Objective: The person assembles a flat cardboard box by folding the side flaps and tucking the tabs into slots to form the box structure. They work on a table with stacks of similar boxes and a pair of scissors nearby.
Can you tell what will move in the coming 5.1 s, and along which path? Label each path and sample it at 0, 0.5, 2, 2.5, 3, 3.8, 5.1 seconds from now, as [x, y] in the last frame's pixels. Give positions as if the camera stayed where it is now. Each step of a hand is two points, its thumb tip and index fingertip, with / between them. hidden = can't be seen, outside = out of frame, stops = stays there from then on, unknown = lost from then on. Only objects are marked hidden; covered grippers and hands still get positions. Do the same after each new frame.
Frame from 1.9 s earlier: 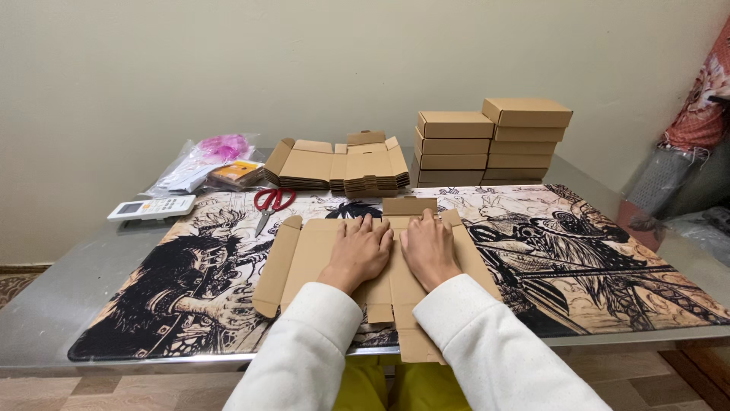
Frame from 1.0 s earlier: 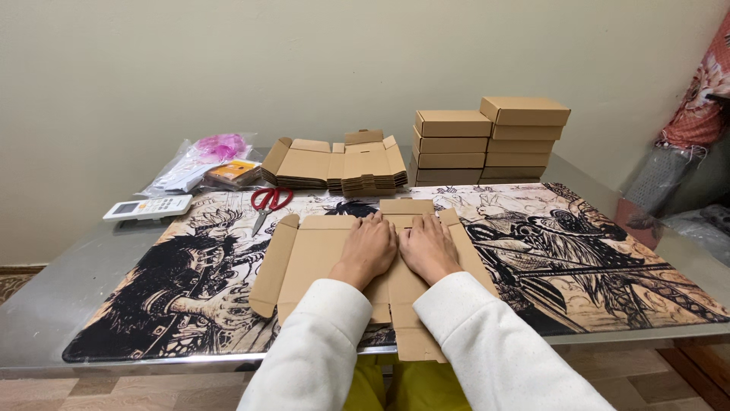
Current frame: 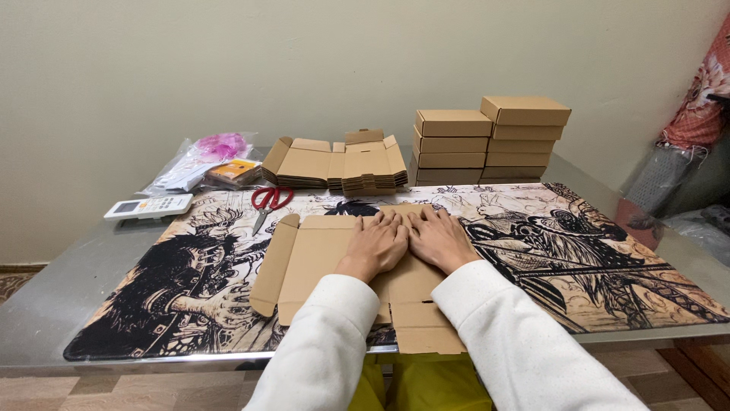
flat brown cardboard box blank: [378, 269] [378, 270] [377, 260] [377, 261] [376, 260] [380, 259] [385, 249]
right hand: [405, 226]/[409, 223] [439, 237]/[444, 234] [449, 228]/[449, 231] [449, 228]/[449, 231] [449, 228]/[449, 231] [451, 227]/[451, 231] [446, 227]/[446, 226]

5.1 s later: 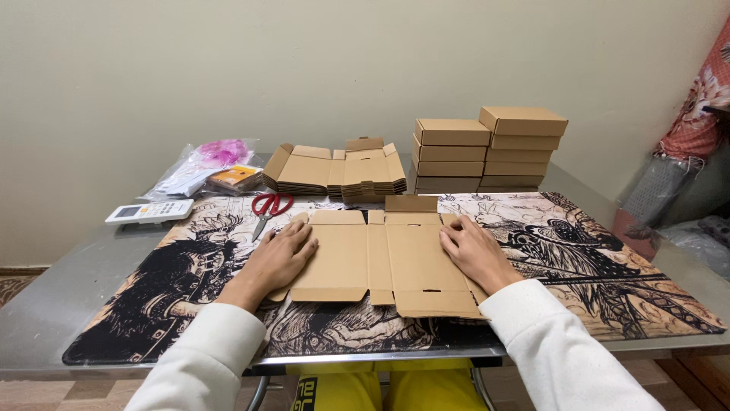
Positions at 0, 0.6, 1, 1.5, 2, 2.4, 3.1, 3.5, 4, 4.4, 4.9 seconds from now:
left hand: [317, 240]/[312, 227] [312, 240]/[312, 228] [312, 240]/[311, 228] [313, 241]/[311, 229] [312, 242]/[310, 229] [312, 241]/[311, 229] [312, 242]/[310, 232] [311, 243]/[308, 241] [312, 242]/[311, 229] stops
right hand: [441, 236]/[441, 235] [445, 233]/[452, 248] [446, 239]/[452, 255] [452, 250]/[458, 267] [454, 257]/[464, 276] [464, 277]/[464, 296] [457, 305]/[452, 291] [446, 305]/[441, 300] [416, 301]/[402, 300] [405, 296]/[405, 301] [407, 283]/[402, 283]

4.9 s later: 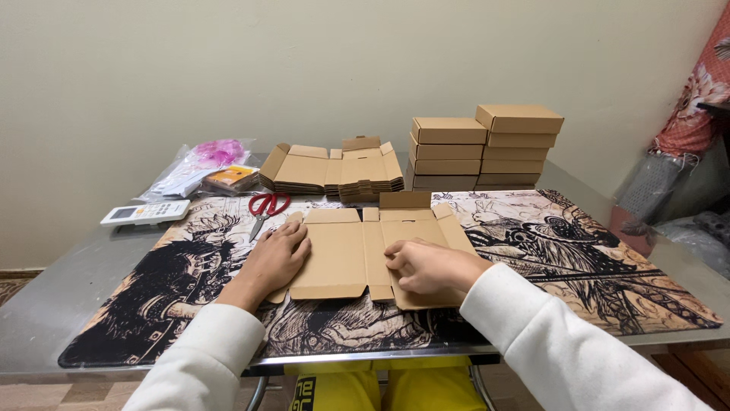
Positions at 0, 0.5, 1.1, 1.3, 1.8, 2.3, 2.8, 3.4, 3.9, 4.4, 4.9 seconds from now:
left hand: [310, 239]/[311, 228] [309, 240]/[310, 231] [309, 238]/[309, 227] [308, 238]/[308, 227] [308, 239]/[307, 229] [311, 239]/[311, 227] [311, 240]/[311, 227] [312, 240]/[318, 228] [310, 246]/[307, 255] [306, 281]/[307, 258] [310, 282]/[304, 259]
right hand: [405, 280]/[401, 280] [390, 252]/[399, 258] [384, 246]/[384, 252] [385, 244]/[384, 254] [377, 238]/[372, 236] [376, 237]/[379, 234] [370, 238]/[361, 232] [367, 237]/[357, 240] [366, 237]/[363, 244] [367, 238]/[366, 245] [374, 239]/[368, 250]

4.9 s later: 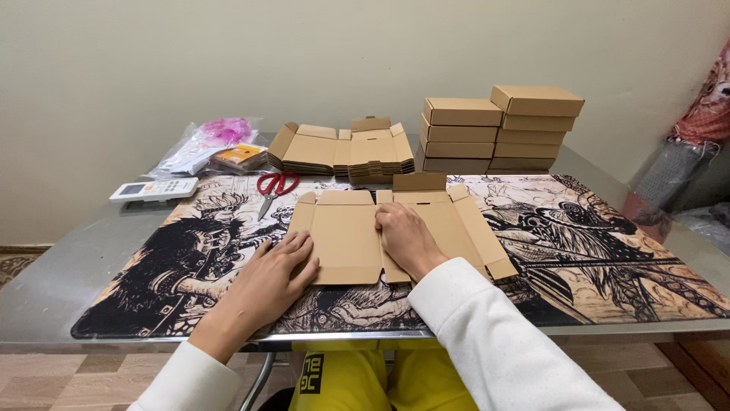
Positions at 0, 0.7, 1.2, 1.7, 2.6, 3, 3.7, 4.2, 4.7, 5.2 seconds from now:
left hand: [322, 263]/[315, 240] [326, 271]/[317, 245] [326, 273]/[313, 247] [329, 280]/[310, 248] [328, 281]/[310, 249] [328, 280]/[309, 248] [329, 280]/[309, 247] [306, 266]/[313, 258] [310, 272]/[318, 258] [308, 235]/[307, 229]
right hand: [386, 222]/[380, 233] [384, 247]/[381, 247] [377, 260]/[375, 254] [373, 268]/[377, 250] [393, 408]/outside [394, 398]/outside [371, 256]/[371, 237] [379, 255]/[373, 237] [373, 234]/[383, 237] [367, 224]/[368, 215]

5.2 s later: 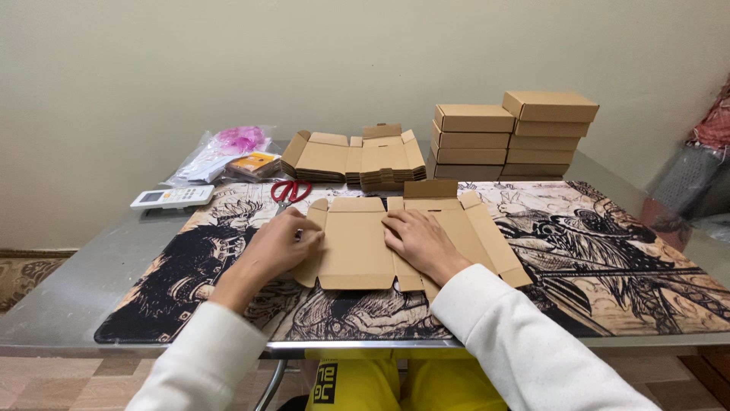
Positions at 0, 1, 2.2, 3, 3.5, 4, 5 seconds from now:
left hand: [322, 241]/[322, 235] [334, 223]/[327, 210] stops
right hand: [380, 230]/[382, 221] [385, 230]/[388, 216] [396, 231]/[393, 217] stops

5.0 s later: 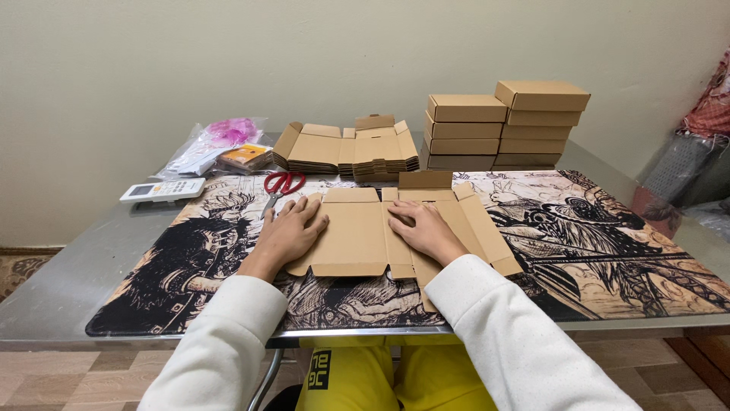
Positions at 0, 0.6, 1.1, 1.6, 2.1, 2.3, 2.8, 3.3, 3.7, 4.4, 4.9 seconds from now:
flat brown cardboard box blank: [396, 234] [396, 235] [396, 233] [399, 235] [391, 243] [386, 213] [369, 154] [364, 167] [376, 139] [407, 222] [405, 241]
left hand: [328, 213]/[321, 200] [327, 213]/[321, 200] [327, 213]/[320, 199] [328, 215]/[316, 198] [304, 211]/[287, 176] [276, 173]/[283, 167] [307, 157]/[362, 167] [350, 184]/[348, 185] [318, 158]/[320, 173] [310, 220]/[296, 188] [321, 241]/[322, 224]
right hand: [391, 220]/[387, 208] [390, 220]/[387, 208] [427, 213]/[435, 202] [484, 217]/[484, 211] [484, 222]/[495, 189] [490, 213]/[491, 193] [459, 193]/[468, 183] [452, 185]/[449, 183] [468, 173]/[470, 174] [503, 223]/[478, 211] [487, 251]/[473, 235]

